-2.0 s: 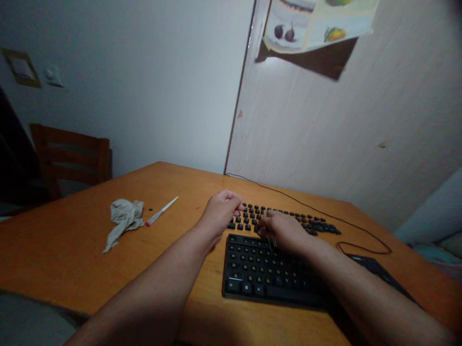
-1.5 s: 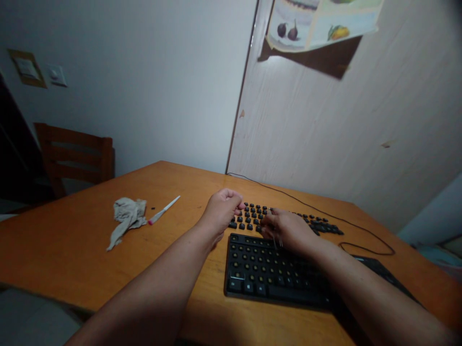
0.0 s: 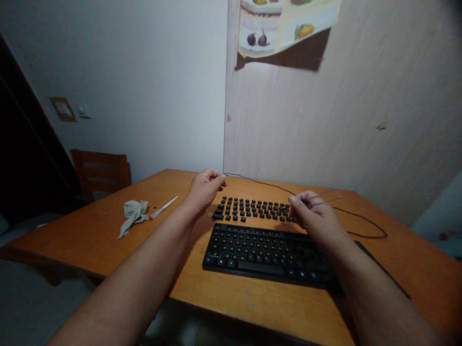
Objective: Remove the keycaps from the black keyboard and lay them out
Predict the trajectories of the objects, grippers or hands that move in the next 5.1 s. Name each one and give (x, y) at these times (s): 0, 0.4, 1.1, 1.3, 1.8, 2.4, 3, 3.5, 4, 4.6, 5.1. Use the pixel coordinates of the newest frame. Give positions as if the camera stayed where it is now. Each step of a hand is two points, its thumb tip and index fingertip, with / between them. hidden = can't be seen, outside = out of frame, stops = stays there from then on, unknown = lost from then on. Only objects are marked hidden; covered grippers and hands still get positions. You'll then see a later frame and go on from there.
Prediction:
wire keycap puller: (309, 203) (299, 205) (282, 216) (272, 223) (265, 232) (261, 236) (254, 241) (258, 240) (261, 238) (266, 231) (283, 217)
black keycap: hidden hidden hidden hidden hidden hidden hidden hidden hidden (253, 246) (262, 227)
left hand: (227, 177)/(225, 181) (237, 191)/(234, 196) (250, 218)/(249, 220) (250, 220)/(250, 223) (250, 224)/(252, 226) (250, 226)/(252, 226) (250, 227)/(252, 226) (249, 227)/(253, 226) (252, 233)/(253, 229) (250, 242)/(253, 232) (258, 234)/(263, 226)
right hand: (291, 199)/(295, 207) (286, 205)/(286, 203) (271, 217)/(278, 224) (260, 227)/(266, 233) (254, 235)/(259, 240) (252, 241)/(257, 248) (246, 248)/(249, 256) (248, 246)/(246, 250) (249, 246)/(246, 245) (253, 236)/(260, 244) (268, 216)/(275, 225)

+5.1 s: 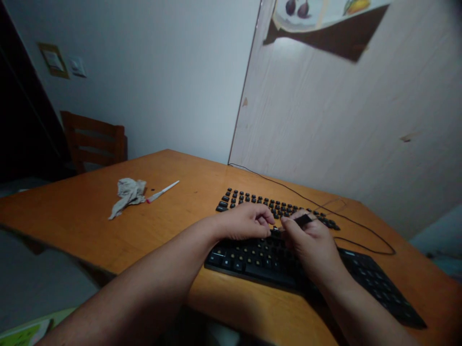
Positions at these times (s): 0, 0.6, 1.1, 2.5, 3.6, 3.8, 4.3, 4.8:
wire keycap puller: (302, 221) (302, 221) (283, 237) (270, 224) (298, 238) (293, 245) (286, 247) (275, 247)
black keycap: (275, 229) (271, 226) (269, 220) (257, 217) hidden hidden hidden hidden
left hand: (268, 235)/(274, 227) (269, 232)/(272, 221) (266, 225)/(267, 216) (244, 194)/(245, 190) (259, 219)/(263, 218) (261, 221)/(264, 222) (261, 225)/(266, 227) (260, 227)/(265, 230)
right hand: (283, 218)/(289, 229) (286, 218)/(280, 211) (274, 228)/(271, 222) (262, 222)/(261, 218) (284, 240)/(280, 248) (279, 248)/(276, 255) (274, 254)/(274, 265) (265, 253)/(271, 270)

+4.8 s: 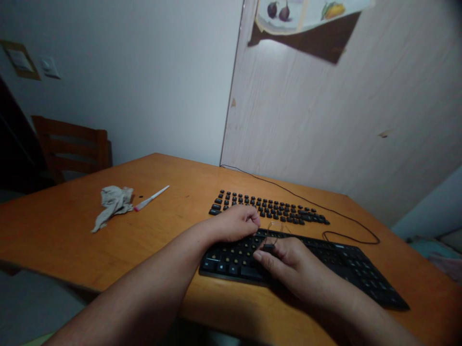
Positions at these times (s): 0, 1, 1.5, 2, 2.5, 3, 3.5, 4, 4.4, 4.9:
wire keycap puller: (269, 247) (277, 244) (287, 236) (294, 227) (288, 232) (281, 241) (289, 231) (274, 225) (270, 225) (281, 213)
black keycap: hidden (263, 257) (268, 254) (270, 232) (264, 229) (264, 227) (273, 223) (261, 218) stops
left hand: (253, 229)/(258, 230) (253, 239)/(260, 236) (250, 248)/(259, 242) (270, 240)/(270, 232) (263, 236)/(264, 223) (262, 231)/(263, 217) (250, 205)/(247, 199) (242, 202)/(241, 198) stops
right hand: (259, 255)/(266, 271) (264, 250)/(269, 256) (271, 239)/(276, 247) (276, 224)/(282, 235) (274, 228)/(266, 219) (270, 235)/(267, 229) (277, 226)/(276, 222) (266, 220)/(265, 218) (263, 221)/(262, 219) (269, 212)/(269, 210)

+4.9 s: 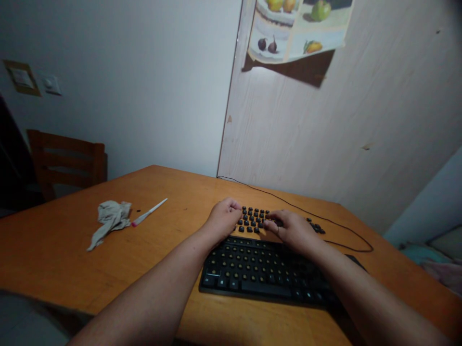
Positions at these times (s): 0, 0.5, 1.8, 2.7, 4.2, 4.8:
wire keycap puller: (279, 224) (303, 241) (279, 262) (281, 254) (299, 238) (291, 247)
black keycap: hidden hidden hidden (267, 269) (275, 247) (267, 242)
left hand: (241, 215)/(241, 212) (249, 227)/(251, 226) (257, 244)/(261, 247) (260, 256)/(262, 252) (273, 261)/(270, 249) (266, 251)/(266, 240)
right hand: (267, 224)/(267, 221) (288, 240)/(290, 245) (268, 267)/(272, 283) (267, 261)/(272, 267) (280, 237)/(288, 244) (277, 245)/(267, 236)

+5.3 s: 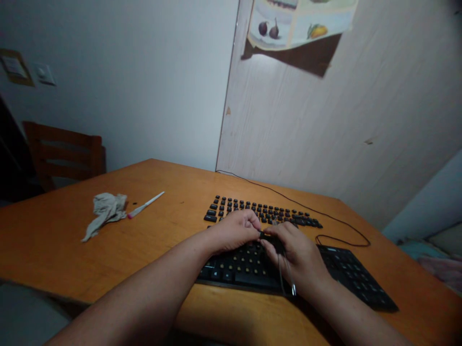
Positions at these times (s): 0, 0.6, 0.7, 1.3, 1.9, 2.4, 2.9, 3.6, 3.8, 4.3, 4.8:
wire keycap puller: (279, 249) (280, 244) (286, 240) (276, 232) (274, 231) (292, 219) (310, 239) (290, 249) (292, 254) (286, 257) (282, 259)
black keycap: (262, 235) (263, 233) (270, 227) (263, 225) stops
left hand: (259, 236)/(260, 230) (256, 232)/(257, 223) (250, 222)/(252, 215) (242, 209)/(242, 207) (240, 211)/(241, 208) (241, 212)/(243, 211) (251, 227)/(253, 227) (253, 234)/(255, 234) (253, 234)/(255, 235) (254, 235)/(256, 236) (255, 236)/(258, 238)
right hand: (268, 243)/(265, 236) (271, 239)/(268, 233) (274, 234)/(273, 229) (267, 228)/(266, 227) (265, 228)/(264, 226) (278, 218)/(276, 219) (289, 237)/(297, 254) (274, 252)/(277, 264) (276, 259)/(278, 265) (272, 265)/(274, 272) (269, 262)/(270, 275)

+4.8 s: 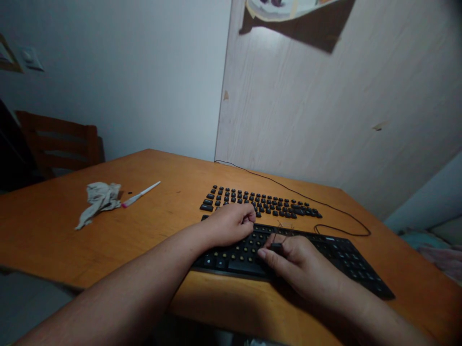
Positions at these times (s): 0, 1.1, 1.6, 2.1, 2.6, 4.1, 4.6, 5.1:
wire keycap puller: (276, 248) (280, 240) (290, 231) (296, 224) (287, 230) (284, 216) (277, 217) (280, 215)
black keycap: hidden (266, 256) (272, 252) (268, 230) (263, 224) (269, 215) stops
left hand: (251, 225)/(254, 227) (255, 240)/(257, 232) (256, 256)/(259, 236) (268, 241)/(269, 230) (260, 232)/(262, 225) (240, 202)/(241, 195) stops
right hand: (263, 251)/(264, 263) (265, 247)/(270, 253) (273, 239)/(279, 247) (276, 223)/(282, 233) (272, 229)/(263, 225) (275, 217)/(272, 215) (271, 218)/(267, 216) (272, 216)/(269, 212)

